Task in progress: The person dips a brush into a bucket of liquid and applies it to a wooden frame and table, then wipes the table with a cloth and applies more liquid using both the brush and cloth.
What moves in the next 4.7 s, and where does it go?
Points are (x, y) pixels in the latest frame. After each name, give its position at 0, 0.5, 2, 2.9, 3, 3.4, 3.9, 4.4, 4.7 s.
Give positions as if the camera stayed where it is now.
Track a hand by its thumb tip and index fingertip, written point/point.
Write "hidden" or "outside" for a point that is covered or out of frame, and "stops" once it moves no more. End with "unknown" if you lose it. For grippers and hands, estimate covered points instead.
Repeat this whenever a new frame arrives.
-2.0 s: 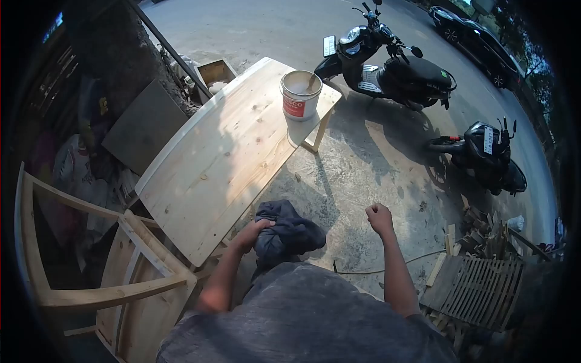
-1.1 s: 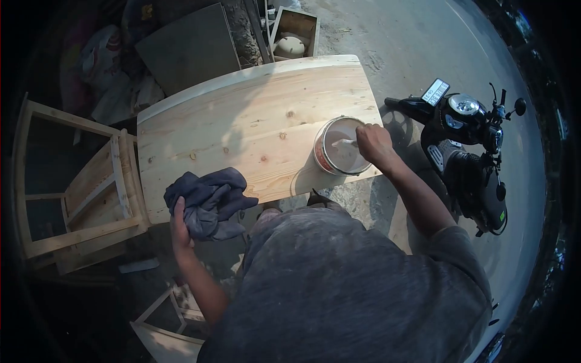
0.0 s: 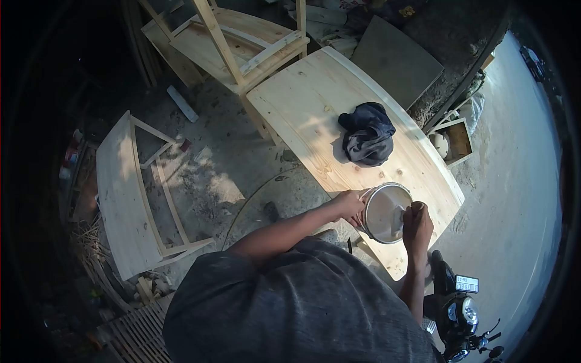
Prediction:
white bucket with red label: (383, 213) (246, 136) (184, 93) (182, 105) (181, 104) (181, 102) (181, 99) (171, 100) (157, 100)
wooden-handled brush: (402, 216) (244, 118) (272, 43) (255, 46) (272, 40) (291, 19) (253, 32) (241, 75) (188, 60)
left hand: (362, 207)/(364, 213) (211, 139)/(216, 144) (165, 98)/(167, 99) (163, 109)/(167, 110) (165, 107)/(168, 107) (165, 104)/(168, 105) (164, 104)/(168, 105) (156, 103)/(160, 104) (142, 104)/(147, 104)
right hand: (410, 210)/(414, 208) (250, 103)/(257, 102) (278, 46)/(280, 48) (260, 46)/(262, 45) (279, 37)/(281, 38) (290, 20)/(292, 17) (253, 38)/(256, 37) (254, 81)/(254, 82) (197, 58)/(199, 59)

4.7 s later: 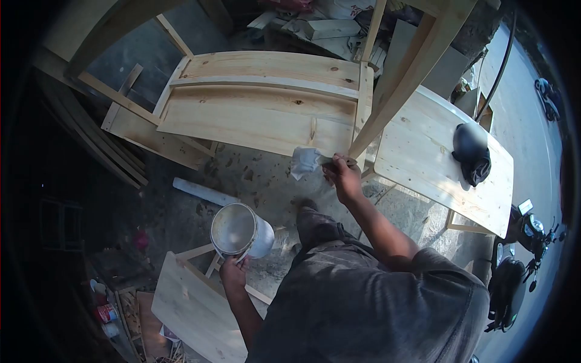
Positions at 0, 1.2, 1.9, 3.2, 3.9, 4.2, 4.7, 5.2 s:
white bucket with red label: (241, 232) (164, 182) (142, 193) (136, 183) (135, 176) (139, 174) stops
wooden-handled brush: (316, 162) (237, 66) (189, 80) (152, 92) (169, 67) (169, 69) (167, 74) (166, 79)
left hand: (234, 256)/(238, 249) (152, 198)/(158, 193) (141, 208)/(145, 207) (133, 196)/(138, 195) (132, 186)/(137, 186) (137, 184)/(141, 183) (136, 180)/(141, 180) (136, 187)/(140, 184)
right hand: (337, 156)/(333, 154) (237, 65)/(240, 64) (180, 83)/(182, 82) (151, 88)/(152, 90) (169, 61)/(172, 61) (165, 77)/(163, 77) (152, 92)/(151, 93) (168, 79)/(170, 77)

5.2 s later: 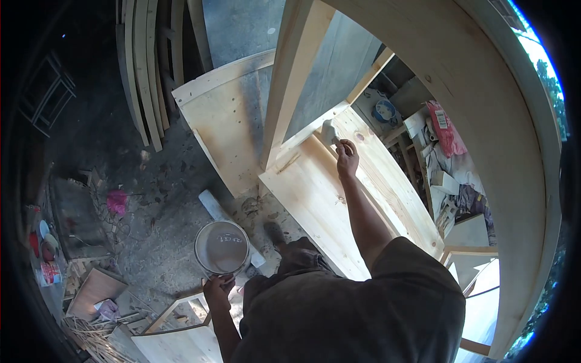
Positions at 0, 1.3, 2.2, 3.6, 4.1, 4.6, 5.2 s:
dark blue cloth: (446, 325) (446, 325) (446, 325) (446, 325) (446, 324) (467, 333) outside
white bucket with red label: (223, 248) (285, 354) outside (431, 342) (429, 341) (424, 346) hidden
wooden-handled brush: (333, 137) (292, 353) outside (433, 341) (430, 341) (430, 341) hidden
left hand: (219, 279)/(224, 273) outside outside (424, 354)/(425, 352) (422, 353)/(421, 352) outside outside
right hand: (339, 144)/(341, 141) outside/(290, 362) outside (440, 348)/(439, 344) (453, 340)/(461, 337) (446, 341)/(451, 337) outside

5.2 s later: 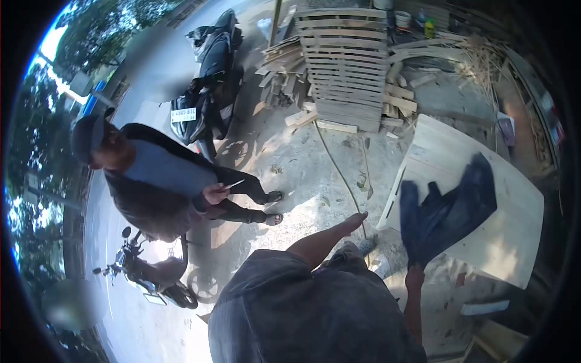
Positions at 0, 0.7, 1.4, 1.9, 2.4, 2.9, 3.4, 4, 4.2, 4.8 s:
dark blue cloth: (445, 213) (388, 275) (380, 286) (374, 293) (350, 293) (326, 292) (292, 283) (403, 213) (399, 209) (389, 190)
left hand: (367, 217)/(362, 220) (378, 277)/(375, 274) (372, 305)/(366, 299) (367, 313)/(363, 304) (361, 319)/(361, 310) (316, 305)/(319, 303) (283, 288)/(291, 286) (416, 228)/(403, 202) (416, 212)/(401, 191) (414, 164)/(413, 165)
right hand: (414, 266)/(417, 262) (417, 314)/(417, 311) (403, 320)/(404, 314) (410, 340)/(411, 338) (405, 342)/(406, 341) (382, 329)/(383, 329) (385, 320)/(386, 321) (467, 245)/(476, 241) (471, 215)/(483, 216) (470, 207)/(483, 209)

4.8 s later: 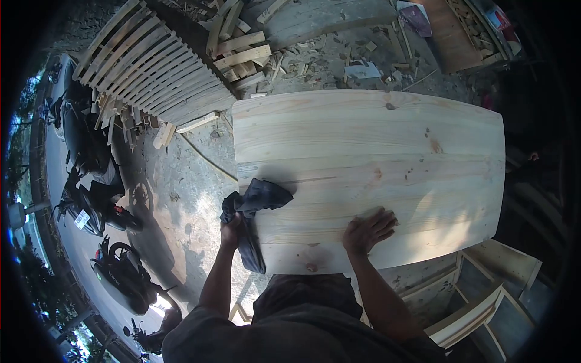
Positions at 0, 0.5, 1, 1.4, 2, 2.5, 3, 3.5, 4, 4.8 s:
dark blue cloth: (251, 209) (251, 191) (263, 257) (315, 291) (300, 241) (498, 241) (416, 253) (221, 312) (445, 203) (487, 202)
left hand: (237, 209)/(241, 205) (254, 200)/(241, 179) (282, 275)/(272, 270) (281, 278)/(280, 272) (249, 278)/(243, 276) (296, 271)/(302, 269) (325, 268)/(327, 265) (255, 336)/(257, 335) (269, 284)/(273, 281) (333, 251)/(348, 245)
right hand: (358, 215)/(385, 209) (362, 214)/(389, 207) (356, 218)/(384, 212) (305, 308)/(317, 283) (278, 263)/(268, 246) (489, 221)/(495, 216) (423, 245)/(422, 242) (218, 316)/(207, 311) (467, 246)/(473, 244) (493, 200)/(504, 205)

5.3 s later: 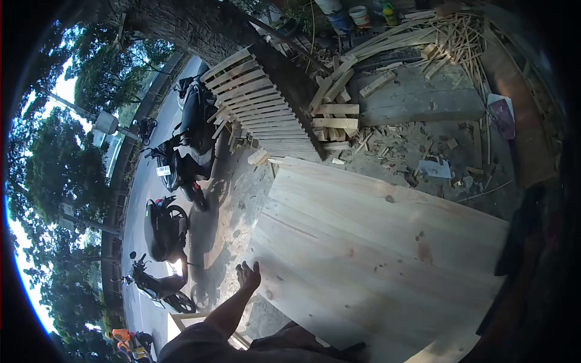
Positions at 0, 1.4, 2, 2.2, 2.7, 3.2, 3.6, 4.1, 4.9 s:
dark blue cloth: (519, 250) (492, 304) (349, 287) (211, 296) (509, 290) outside outside (453, 323) (308, 359)
pale wooden table: (377, 259) (377, 259) (377, 259) (377, 259) (377, 259) (405, 267) (398, 247) (412, 215) (378, 334)
left hand: (258, 263)/(245, 264) (233, 305)/(234, 314) (231, 240)/(241, 247) (199, 230)/(199, 226) (246, 255)/(237, 249) (431, 200)/(418, 183) (407, 176)/(396, 160) (373, 146)/(365, 133) outside
right hand: (523, 232)/(531, 229) (468, 332)/(469, 338) (297, 316)/(303, 314) (228, 301)/(229, 301) (469, 334)/(473, 333) outside (434, 274)/(442, 272) (452, 315)/(445, 320) outside

